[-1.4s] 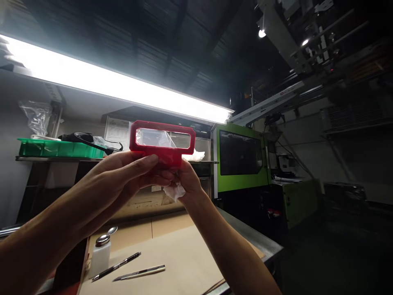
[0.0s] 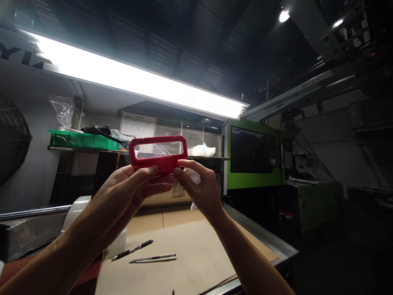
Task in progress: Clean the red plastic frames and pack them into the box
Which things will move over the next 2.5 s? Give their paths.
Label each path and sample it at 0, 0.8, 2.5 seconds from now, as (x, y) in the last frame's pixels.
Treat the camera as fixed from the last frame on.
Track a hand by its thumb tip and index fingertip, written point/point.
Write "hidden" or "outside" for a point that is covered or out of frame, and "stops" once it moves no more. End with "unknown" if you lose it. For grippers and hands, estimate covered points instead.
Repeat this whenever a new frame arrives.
red plastic frame with clear window: (158, 154) (151, 161) (173, 169)
white cleaning cloth: (193, 176) (184, 180) (198, 183)
clear protective film: hidden (142, 160) (152, 166)
left hand: (162, 165)/(170, 162) (154, 173)/(157, 170) (161, 153)/(164, 152)
right hand: (173, 172)/(173, 168) (165, 172)/(166, 179) (182, 179)/(182, 182)

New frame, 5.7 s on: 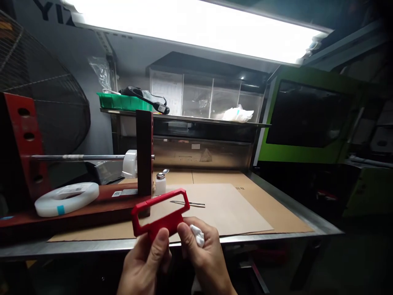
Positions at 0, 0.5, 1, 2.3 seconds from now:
red plastic frame with clear window: (161, 215) (162, 39) outside (159, 140)
white cleaning cloth: (197, 238) hidden hidden (183, 216)

